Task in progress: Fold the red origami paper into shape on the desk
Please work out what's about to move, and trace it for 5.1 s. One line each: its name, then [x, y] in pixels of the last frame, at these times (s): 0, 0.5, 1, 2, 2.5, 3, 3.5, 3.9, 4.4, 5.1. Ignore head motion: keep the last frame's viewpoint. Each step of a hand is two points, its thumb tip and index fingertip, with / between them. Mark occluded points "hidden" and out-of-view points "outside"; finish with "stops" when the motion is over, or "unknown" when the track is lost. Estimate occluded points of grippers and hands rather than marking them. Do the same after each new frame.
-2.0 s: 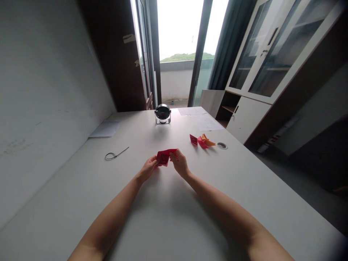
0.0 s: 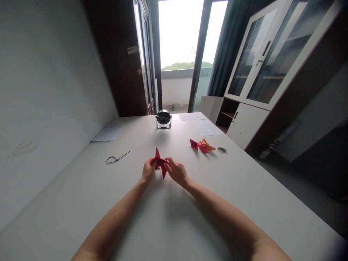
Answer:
red origami paper: [160, 163] [165, 166] [166, 165] [166, 164] [167, 163] [169, 165] [169, 160] [166, 163] stops
left hand: [158, 160]/[160, 160] [163, 163]/[165, 165] [164, 164]/[166, 164] [161, 163]/[164, 163] [156, 158]/[159, 159] unknown
right hand: [166, 165]/[165, 162] [165, 167]/[166, 166] [166, 164]/[166, 165] [167, 164]/[166, 165] [175, 156]/[175, 158] [176, 155]/[175, 157] [176, 155]/[176, 157] [178, 154]/[179, 154] [170, 161]/[174, 163] [183, 156]/[183, 158]

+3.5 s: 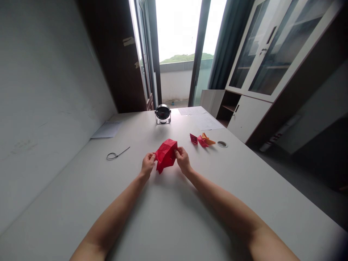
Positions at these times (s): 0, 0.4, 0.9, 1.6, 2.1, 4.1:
red origami paper: [166, 154] [164, 158] [165, 161] [167, 159] [166, 163] [166, 163]
red origami paper: [194, 139] [194, 139] [194, 139] [194, 139] [192, 137] [163, 155]
left hand: [155, 155]/[155, 158] [147, 153]/[147, 155] [158, 160]/[159, 156] [163, 167]/[163, 158] [160, 161]/[162, 155] [152, 153]/[154, 156]
right hand: [176, 150]/[176, 151] [178, 149]/[179, 149] [170, 156]/[174, 158] [182, 150]/[183, 153] [193, 144]/[193, 139] [170, 155]/[169, 156]

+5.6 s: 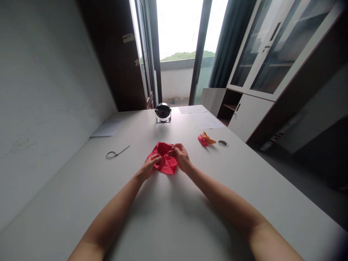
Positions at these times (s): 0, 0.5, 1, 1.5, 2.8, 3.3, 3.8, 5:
red origami paper: [164, 149] [164, 149] [157, 149] [162, 153] [162, 158] [164, 156] stops
left hand: [163, 158]/[164, 158] [160, 156]/[161, 156] [159, 157]/[159, 157] [163, 159]/[163, 157] [154, 154]/[152, 153] [160, 155]/[158, 157] [162, 156]/[161, 160] [162, 158]/[161, 162]
right hand: [174, 147]/[176, 147] [174, 148]/[175, 148] [170, 151]/[171, 149] [166, 159]/[164, 156] [174, 152]/[174, 152] [172, 151]/[174, 151] [170, 151]/[172, 150] [167, 153]/[171, 156]

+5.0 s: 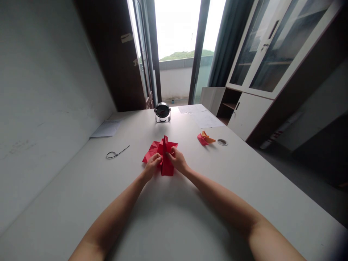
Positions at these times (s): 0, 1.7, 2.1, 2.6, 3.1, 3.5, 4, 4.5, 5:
red origami paper: [166, 156] [163, 157] [162, 157] [163, 156] [159, 169] stops
red origami paper: [201, 140] [201, 140] [201, 140] [201, 140] [200, 138] [199, 139] [190, 137] [157, 150] [159, 156]
left hand: [162, 157]/[161, 161] [150, 153]/[147, 151] [146, 154]/[148, 155] [162, 164]/[164, 160] [166, 170]/[166, 158] [167, 166]/[167, 159] [165, 163]/[167, 160] [155, 153]/[152, 147] [154, 156]/[156, 154]
right hand: [167, 152]/[170, 155] [176, 152]/[177, 153] [176, 151]/[177, 153] [174, 151]/[176, 154] [198, 140]/[200, 138] [202, 143]/[203, 142] [194, 141]/[193, 138] [170, 156]/[163, 155] [166, 159]/[162, 158]

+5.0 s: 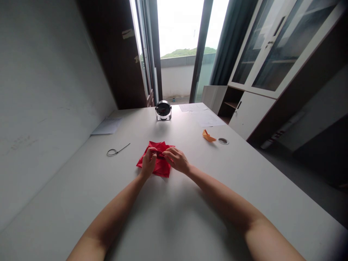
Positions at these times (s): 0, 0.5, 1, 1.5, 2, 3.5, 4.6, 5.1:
left hand: [155, 154]/[157, 152] [160, 156]/[162, 153] [161, 158]/[164, 153] [159, 155]/[162, 155] [157, 152]/[158, 155] [159, 154]/[160, 156] [159, 153]/[160, 158] [162, 156]/[164, 157]
right hand: [166, 157]/[163, 155] [166, 157]/[162, 155] [166, 156]/[164, 157] [168, 150]/[169, 153] [167, 152]/[168, 153] [166, 157]/[164, 157] [167, 155]/[166, 156] [168, 156]/[168, 157]

